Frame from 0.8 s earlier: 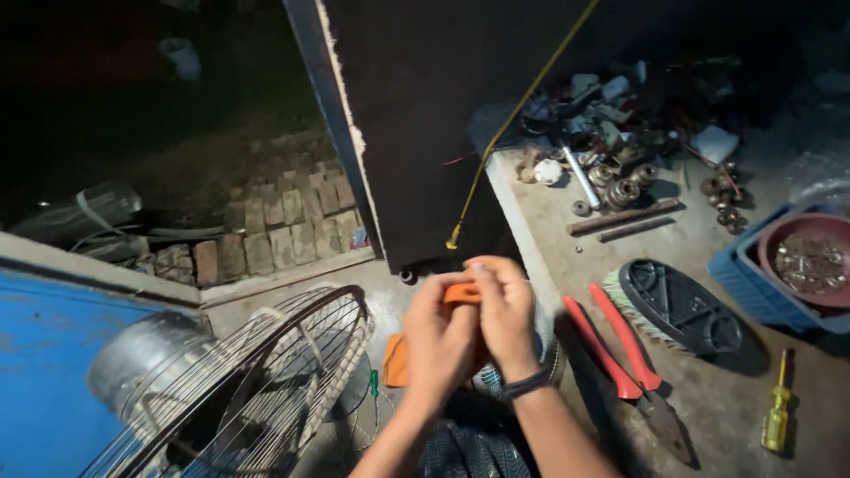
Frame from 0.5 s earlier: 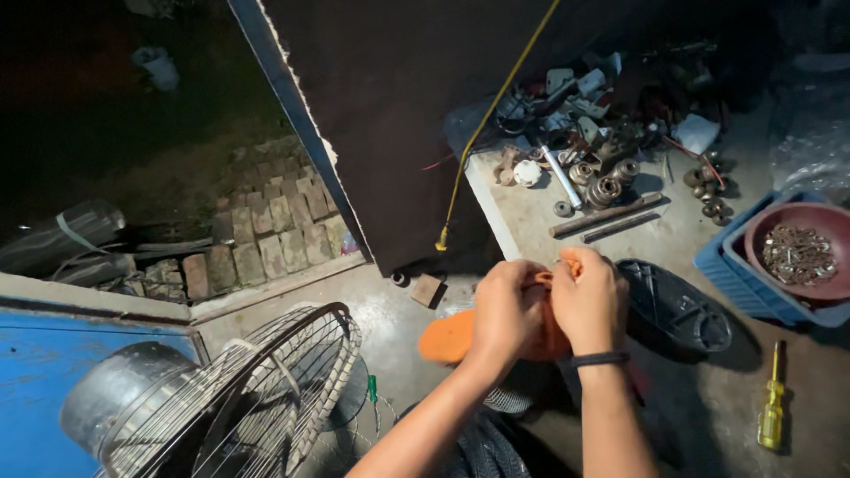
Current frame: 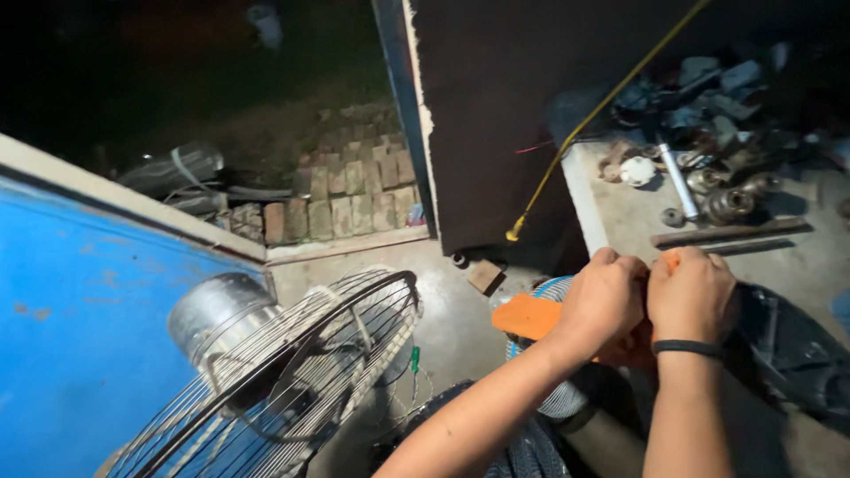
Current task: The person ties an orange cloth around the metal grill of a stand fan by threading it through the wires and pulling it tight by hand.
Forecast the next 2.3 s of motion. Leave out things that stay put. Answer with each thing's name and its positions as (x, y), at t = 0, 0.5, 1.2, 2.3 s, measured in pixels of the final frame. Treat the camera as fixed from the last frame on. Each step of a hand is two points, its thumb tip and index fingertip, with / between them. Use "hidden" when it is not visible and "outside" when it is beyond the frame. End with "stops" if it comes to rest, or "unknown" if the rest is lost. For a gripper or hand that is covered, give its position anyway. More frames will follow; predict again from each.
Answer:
orange cloth: (584, 323) (483, 328) (446, 306) (445, 324)
metal stand fan with wire grill: (279, 365) (265, 354) (288, 329) (292, 345)
left hand: (632, 288)/(642, 271) (404, 285)/(407, 274) (408, 301)/(371, 282) (374, 341)/(341, 313)
right hand: (658, 255)/(665, 256) (481, 296)/(479, 285) (431, 277)/(421, 274) (419, 294)/(409, 298)

